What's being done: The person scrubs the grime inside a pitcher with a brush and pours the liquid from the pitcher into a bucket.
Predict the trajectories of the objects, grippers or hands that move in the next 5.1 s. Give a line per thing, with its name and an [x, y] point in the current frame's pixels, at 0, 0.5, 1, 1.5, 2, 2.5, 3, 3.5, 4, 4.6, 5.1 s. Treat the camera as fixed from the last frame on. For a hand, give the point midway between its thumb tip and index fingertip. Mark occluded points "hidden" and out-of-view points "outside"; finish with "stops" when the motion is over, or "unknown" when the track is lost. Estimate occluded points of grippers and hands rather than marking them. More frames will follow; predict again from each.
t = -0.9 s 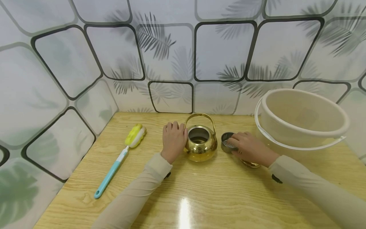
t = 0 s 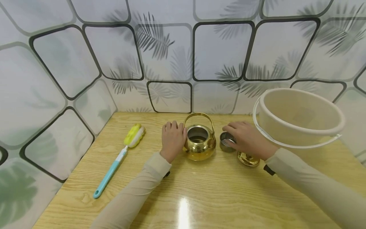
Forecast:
left hand: [183, 128] [183, 128] [183, 128] [183, 128] [183, 128] [183, 128] [184, 128] [180, 131] [171, 137] [158, 141] [149, 145]
right hand: [224, 136] [215, 128] [213, 129] [211, 129] [211, 127] [211, 127] [212, 133] [213, 134] [213, 134] [215, 132] [215, 131]

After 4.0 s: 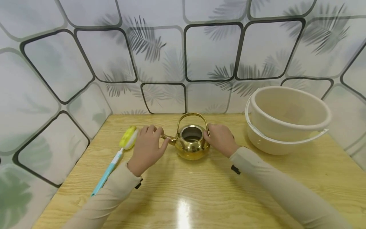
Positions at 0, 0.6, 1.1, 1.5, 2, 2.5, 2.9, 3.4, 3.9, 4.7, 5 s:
yellow sponge brush with blue handle: [117, 158] [117, 158] [117, 158] [117, 158] [117, 158] [116, 158] [115, 158] [108, 153] [104, 147] [100, 140] [100, 138]
left hand: [165, 138] [152, 141] [144, 146] [128, 148] [113, 159] [112, 167] [112, 167] [102, 161] [98, 153] [96, 146] [95, 143]

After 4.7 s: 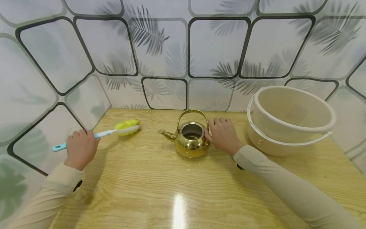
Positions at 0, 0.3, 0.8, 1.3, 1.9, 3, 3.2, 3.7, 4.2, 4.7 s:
yellow sponge brush with blue handle: [98, 135] [98, 132] [98, 128] [97, 128] [102, 121] [133, 115] [139, 114] [149, 110] [161, 100] [163, 98]
left hand: [94, 141] [93, 138] [93, 133] [92, 132] [96, 123] [126, 116] [130, 116] [140, 109] [153, 96] [157, 93]

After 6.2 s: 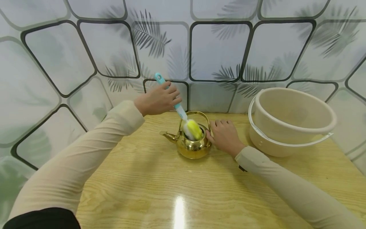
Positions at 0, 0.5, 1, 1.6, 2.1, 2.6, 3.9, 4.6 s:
yellow sponge brush with blue handle: [180, 111] [183, 117] [185, 118] [183, 116] [187, 117] [185, 119] [189, 116] [190, 120]
left hand: [176, 104] [180, 111] [182, 112] [180, 112] [184, 114] [183, 116] [186, 113] [187, 116]

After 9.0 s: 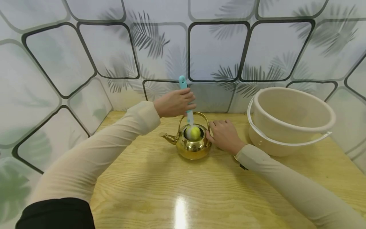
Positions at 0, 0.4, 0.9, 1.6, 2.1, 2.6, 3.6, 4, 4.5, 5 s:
yellow sponge brush with blue handle: [190, 114] [193, 116] [193, 119] [191, 121] [188, 118] [189, 117] [185, 119] [184, 122] [181, 125] [180, 126]
left hand: [188, 110] [191, 113] [191, 116] [190, 118] [189, 114] [187, 114] [182, 117] [181, 120] [178, 124] [176, 124]

